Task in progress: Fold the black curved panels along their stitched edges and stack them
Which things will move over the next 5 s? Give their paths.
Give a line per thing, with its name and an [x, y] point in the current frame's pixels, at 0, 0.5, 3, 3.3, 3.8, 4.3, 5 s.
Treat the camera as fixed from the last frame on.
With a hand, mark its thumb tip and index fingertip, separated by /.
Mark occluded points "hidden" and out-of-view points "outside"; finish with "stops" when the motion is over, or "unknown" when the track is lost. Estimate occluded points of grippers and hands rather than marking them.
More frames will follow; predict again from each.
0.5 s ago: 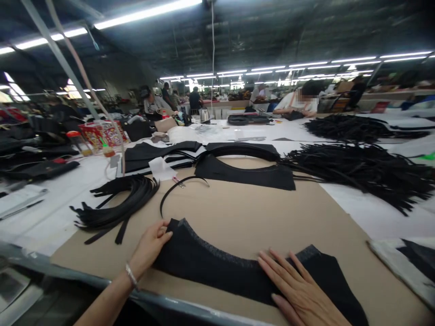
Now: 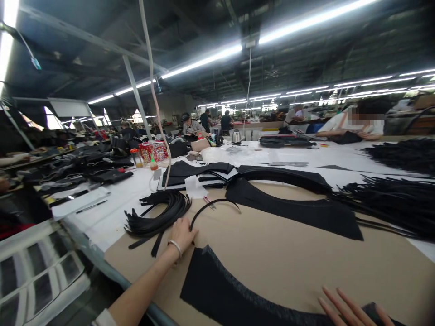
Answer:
thin black fabric strip: [211, 203] [261, 226] outside [289, 325] [285, 315] stops
left hand: [194, 229]/[190, 229] [223, 218]/[229, 220] outside [265, 313]/[265, 321] [262, 302]/[265, 311] [267, 305]/[268, 314] [268, 306]/[268, 314]

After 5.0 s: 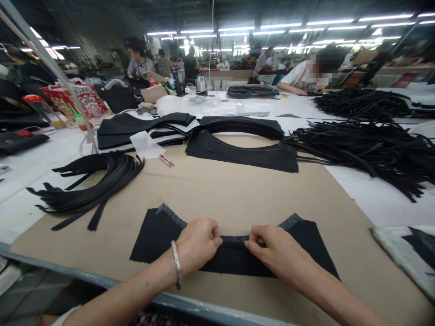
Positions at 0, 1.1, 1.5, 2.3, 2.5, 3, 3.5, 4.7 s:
thin black fabric strip: [234, 244] [234, 245] [250, 245] [254, 246] [260, 245] [267, 242] [265, 241] [219, 246]
left hand: [219, 240]/[219, 245] [219, 241]/[228, 241] [224, 258]/[249, 249] [222, 256]/[255, 247] [234, 258]/[256, 249] [249, 255]/[269, 246] [249, 254]/[269, 247] [193, 233]/[194, 224]
right hand: [253, 241]/[255, 252] [251, 242]/[254, 247] [265, 247]/[273, 246] [283, 239]/[283, 239] [280, 240]/[288, 234] [302, 226]/[300, 226] [301, 226]/[301, 227] [239, 262]/[221, 248]

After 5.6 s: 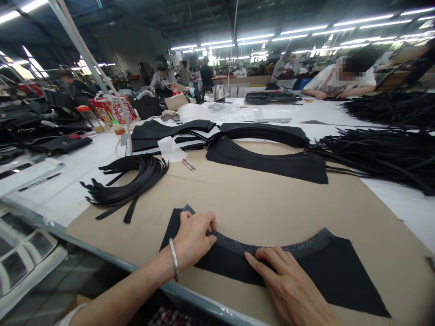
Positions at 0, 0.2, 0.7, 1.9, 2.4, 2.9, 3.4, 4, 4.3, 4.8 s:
thin black fabric strip: [243, 254] [243, 254] [220, 243] [218, 242] [199, 224] [197, 224] [197, 223] [194, 218] [195, 219] hidden
left hand: [211, 237]/[215, 232] [213, 236]/[214, 231] [209, 232]/[208, 224] [194, 218]/[194, 211] [192, 215]/[191, 205] [175, 225]/[193, 216] [184, 211]/[195, 202] [189, 219]/[193, 215] [190, 216]/[196, 217] [187, 214]/[197, 219]
right hand: [270, 275]/[245, 258] [270, 274]/[245, 258] [242, 264]/[221, 245] [235, 263]/[221, 246] [210, 245]/[199, 234] [209, 246]/[199, 228] [209, 239]/[198, 228] [199, 224]/[199, 223] [202, 224]/[197, 223] [207, 232]/[195, 224]

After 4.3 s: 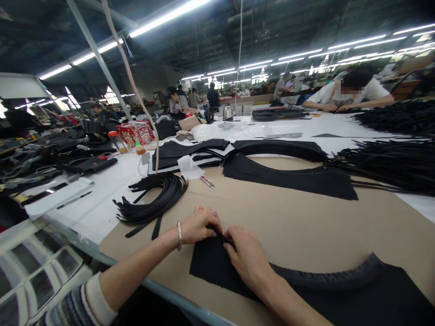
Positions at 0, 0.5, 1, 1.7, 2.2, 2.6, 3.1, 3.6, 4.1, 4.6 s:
left hand: [216, 235]/[222, 236] [214, 233]/[224, 238] [207, 241]/[222, 237] [204, 249]/[219, 240] [203, 248]/[216, 238] [202, 250]/[216, 238] [201, 249]/[215, 236] stops
right hand: [230, 244]/[225, 243] [235, 253]/[222, 244] [236, 256]/[224, 243] [231, 246]/[216, 236] [228, 247]/[213, 238] [227, 243]/[213, 236] [224, 241]/[210, 233] [227, 242]/[209, 228] [224, 242]/[208, 229] [222, 235]/[206, 227]

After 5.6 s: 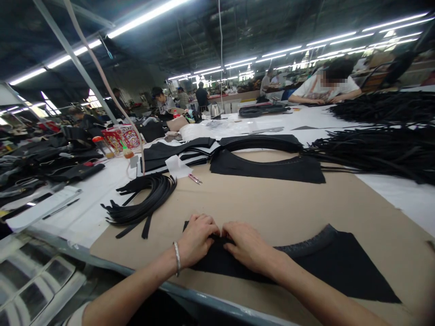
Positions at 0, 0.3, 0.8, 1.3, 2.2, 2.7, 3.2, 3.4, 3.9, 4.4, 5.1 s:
left hand: [211, 237]/[221, 239] [211, 237]/[223, 242] [213, 240]/[224, 244] [214, 241]/[231, 243] [217, 254]/[239, 249] [218, 259]/[241, 252] [234, 273]/[249, 255] [221, 266]/[238, 248] [201, 246]/[213, 241] [199, 247]/[211, 240] [199, 251]/[209, 244]
right hand: [230, 245]/[226, 241] [230, 245]/[227, 243] [237, 247]/[228, 249] [237, 253]/[229, 249] [257, 260]/[249, 260] [265, 263]/[256, 267] [267, 268]/[257, 269] [268, 267]/[257, 267] [233, 249]/[229, 250] [217, 236]/[215, 241] [215, 238]/[214, 244]

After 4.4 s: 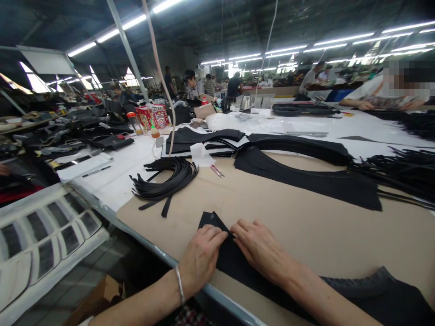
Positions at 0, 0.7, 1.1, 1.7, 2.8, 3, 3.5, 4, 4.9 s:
black curved fabric panel: [272, 292] [272, 292] [272, 292] [272, 292] [273, 298] [272, 296] [289, 313] [285, 318] outside
left hand: [218, 242]/[232, 238] [217, 246]/[228, 242] [217, 246]/[228, 238] [215, 245]/[228, 238] [212, 225]/[219, 210] [214, 229]/[217, 203] [221, 230]/[217, 229] [220, 237]/[216, 235] [238, 256]/[233, 237]
right hand: [238, 236]/[235, 241] [235, 238]/[232, 243] [237, 233]/[234, 239] [238, 238]/[230, 236] [235, 244]/[231, 238] [232, 248]/[234, 247] [231, 251]/[232, 252] [226, 234]/[231, 251] [232, 239]/[235, 251]

